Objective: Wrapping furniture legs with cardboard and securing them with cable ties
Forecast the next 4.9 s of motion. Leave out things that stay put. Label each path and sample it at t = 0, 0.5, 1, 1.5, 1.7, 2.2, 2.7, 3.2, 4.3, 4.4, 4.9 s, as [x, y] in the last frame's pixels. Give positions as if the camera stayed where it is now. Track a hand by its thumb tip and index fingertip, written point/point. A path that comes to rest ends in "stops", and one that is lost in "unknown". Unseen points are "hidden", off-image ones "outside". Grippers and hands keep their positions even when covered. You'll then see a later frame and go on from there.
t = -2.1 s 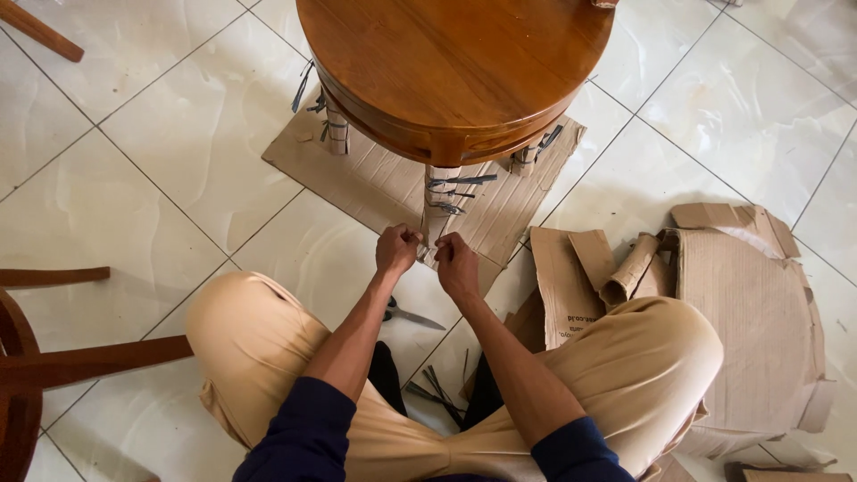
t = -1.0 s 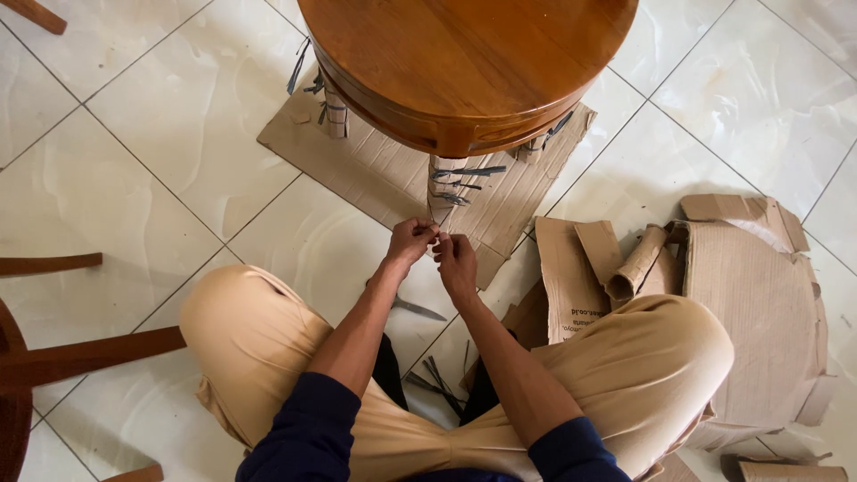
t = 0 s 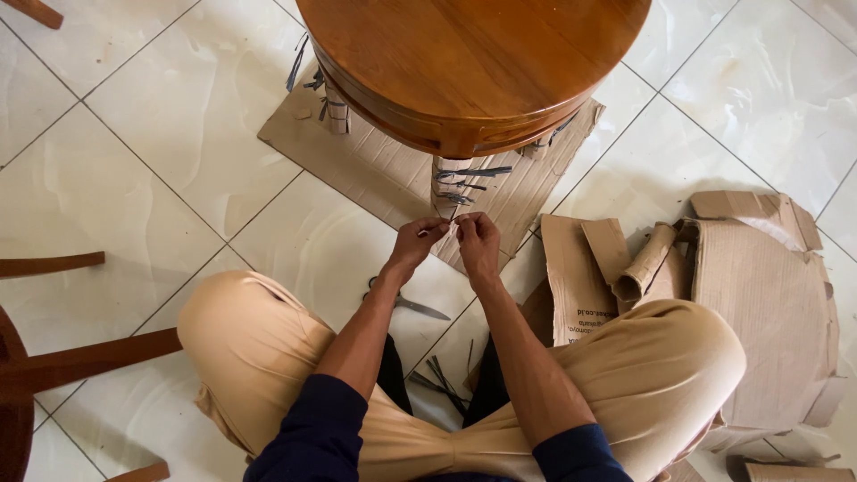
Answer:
left hand: [451, 227]/[446, 223] [444, 225]/[442, 235] [440, 230]/[437, 238] [442, 235]/[437, 240] [433, 229]/[434, 234] [417, 225]/[423, 228] [441, 224]/[435, 224] [444, 229]/[441, 225] [447, 219]/[442, 219] stops
right hand: [463, 218]/[457, 223] [452, 233]/[446, 232] [448, 227]/[443, 226] [465, 225]/[465, 227] [480, 221]/[482, 227] [493, 201]/[492, 202] [478, 199]/[481, 196] [483, 198]/[485, 200] [463, 220]/[459, 206] [458, 220]/[456, 213] [457, 223]/[452, 229]

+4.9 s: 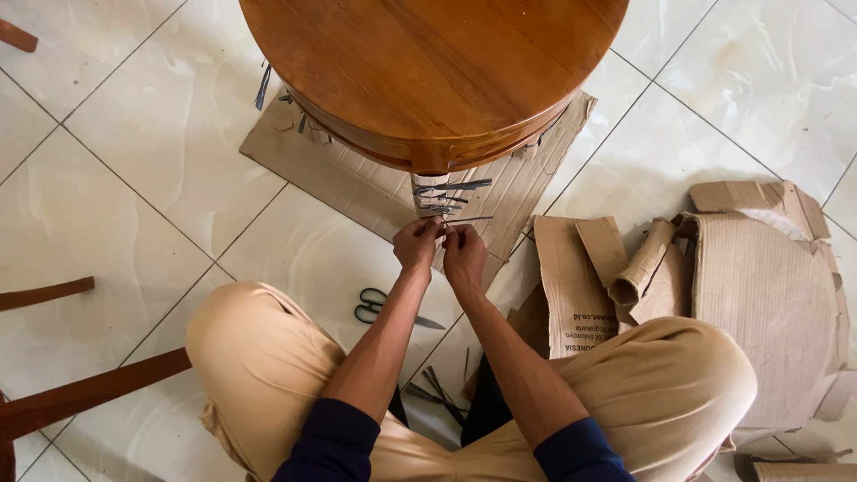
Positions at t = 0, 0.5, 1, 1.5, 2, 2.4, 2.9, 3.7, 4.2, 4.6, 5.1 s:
left hand: [443, 219]/[437, 220] [447, 224]/[439, 220] [445, 226]/[438, 220] [444, 228]/[439, 222] [441, 227]/[435, 224] [435, 224]/[435, 223] [441, 231]/[438, 224] [434, 228]/[426, 225] [426, 228]/[405, 230] [423, 229]/[409, 226] [304, 443]/[297, 428]
right hand: [451, 229]/[447, 235] [452, 228]/[446, 231] [448, 223]/[448, 223] [447, 224]/[446, 221] [447, 228]/[442, 224] [444, 233]/[443, 225] [446, 223]/[445, 227] [453, 219]/[450, 223] [463, 215]/[461, 217] [467, 221]/[464, 228] [287, 356]/[302, 369]

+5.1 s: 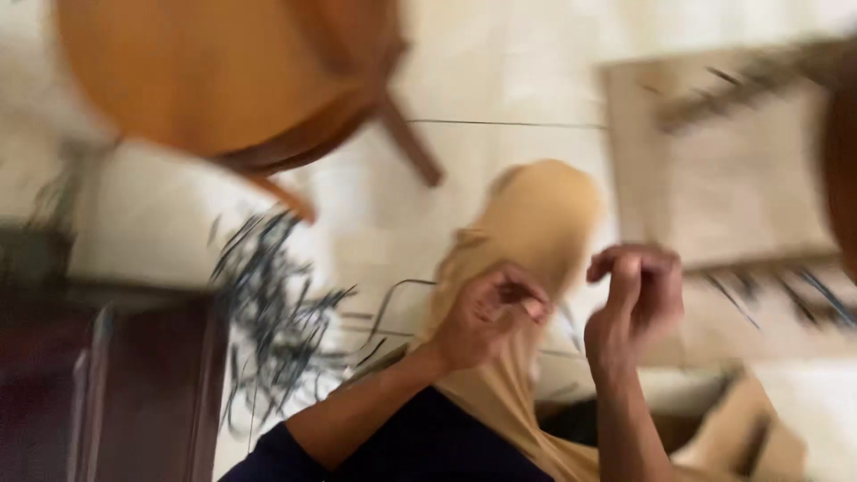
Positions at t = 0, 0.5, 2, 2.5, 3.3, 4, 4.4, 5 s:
black plastic tie: hidden hidden [503, 355] [632, 317] [683, 273] [677, 274] [677, 273] [696, 285]
left hand: [542, 307]/[545, 291] [336, 306]/[325, 291] [416, 166]/[440, 171] [709, 244]/[715, 239] [668, 249]/[667, 249] [644, 259]/[647, 258] [655, 287]/[656, 287] [691, 283]/[695, 282]
right hand: [631, 246]/[610, 262] [329, 298]/[328, 290] [519, 274]/[498, 284] [691, 328]/[688, 319] [703, 300]/[705, 296] [687, 292]/[689, 284] [692, 287]/[693, 280] [680, 292]/[680, 280]

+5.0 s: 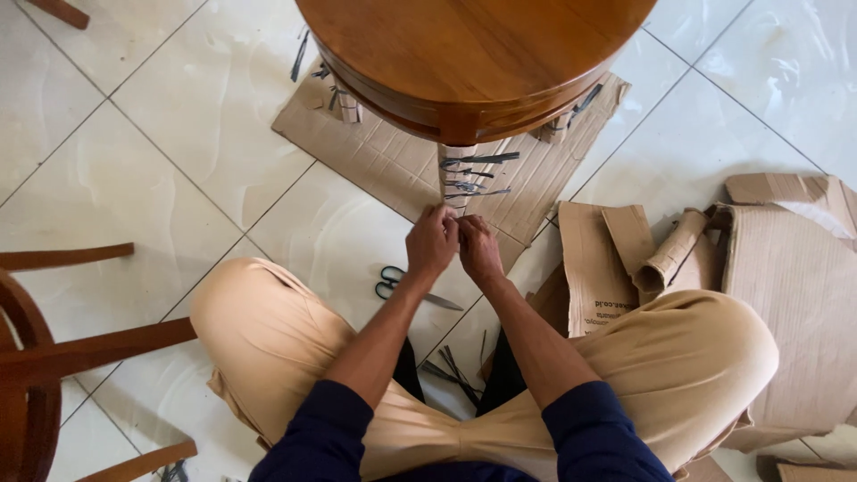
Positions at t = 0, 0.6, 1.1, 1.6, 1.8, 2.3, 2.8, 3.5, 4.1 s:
left hand: [449, 221]/[453, 217] [449, 228]/[451, 225] [448, 239]/[449, 240] [449, 231]/[452, 219] [452, 225]/[447, 230] [454, 219]/[455, 229] [427, 214]/[427, 216] [432, 230]/[431, 226] [451, 227]/[448, 228]
right hand: [457, 229]/[449, 223] [459, 227]/[454, 223] [462, 223]/[457, 221] [458, 231]/[455, 225] [461, 226]/[462, 225] [461, 227]/[458, 224] [495, 215]/[493, 212] [497, 208]/[496, 209] [498, 218]/[499, 202]

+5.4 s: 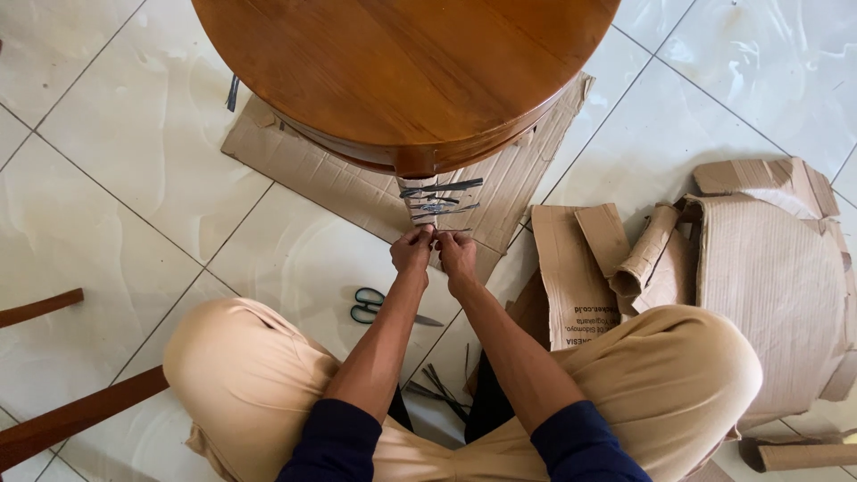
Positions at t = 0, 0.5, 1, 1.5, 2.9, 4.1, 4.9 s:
black plastic tie: [439, 232] [440, 232] [438, 227] [436, 228] [442, 227] [482, 231] [482, 231]
left hand: [432, 227]/[427, 228] [431, 226]/[425, 228] [434, 228]/[428, 233] [433, 231]/[425, 234] [414, 233]/[414, 234] outside outside
right hand: [440, 231]/[436, 239] [440, 232]/[438, 237] [440, 230]/[437, 234] [438, 228]/[435, 232] [461, 220]/[454, 223] outside outside

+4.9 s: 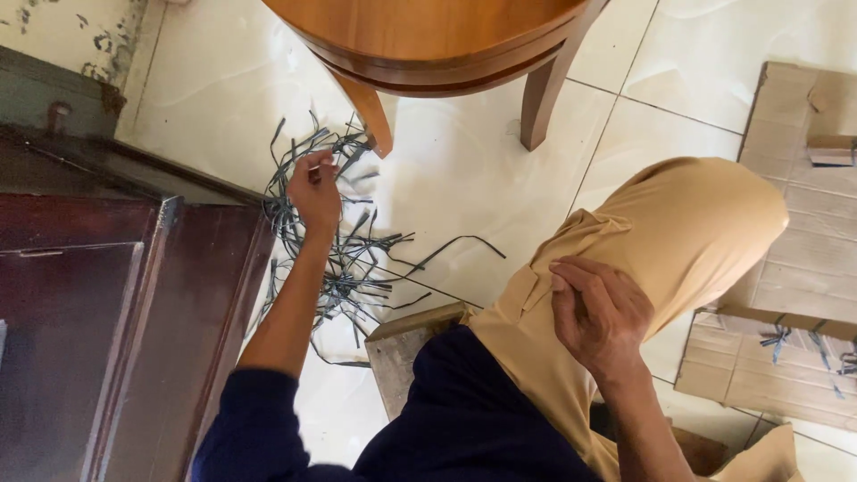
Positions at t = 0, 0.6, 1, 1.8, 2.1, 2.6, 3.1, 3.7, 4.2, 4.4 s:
black plastic tie: [325, 163] [684, 280] [696, 305] [635, 299] [626, 298] [637, 304] [710, 315] [717, 306] stops
left hand: [326, 163]/[332, 153] [679, 270]/[708, 275] [806, 231]/[834, 222] [701, 283]/[726, 281] [698, 274]/[737, 270] [711, 282]/[713, 286] [688, 281]/[685, 281] [679, 287]/[676, 287] [691, 324]/[692, 322] [697, 329]/[695, 327]
right hand: [555, 271]/[551, 269] [686, 291]/[650, 284] [716, 334]/[704, 333] [661, 297]/[659, 295] [650, 297]/[647, 298] [664, 302]/[658, 301] [702, 337]/[712, 338] [725, 328]/[727, 322] [720, 321]/[716, 320] [716, 327]/[714, 320]

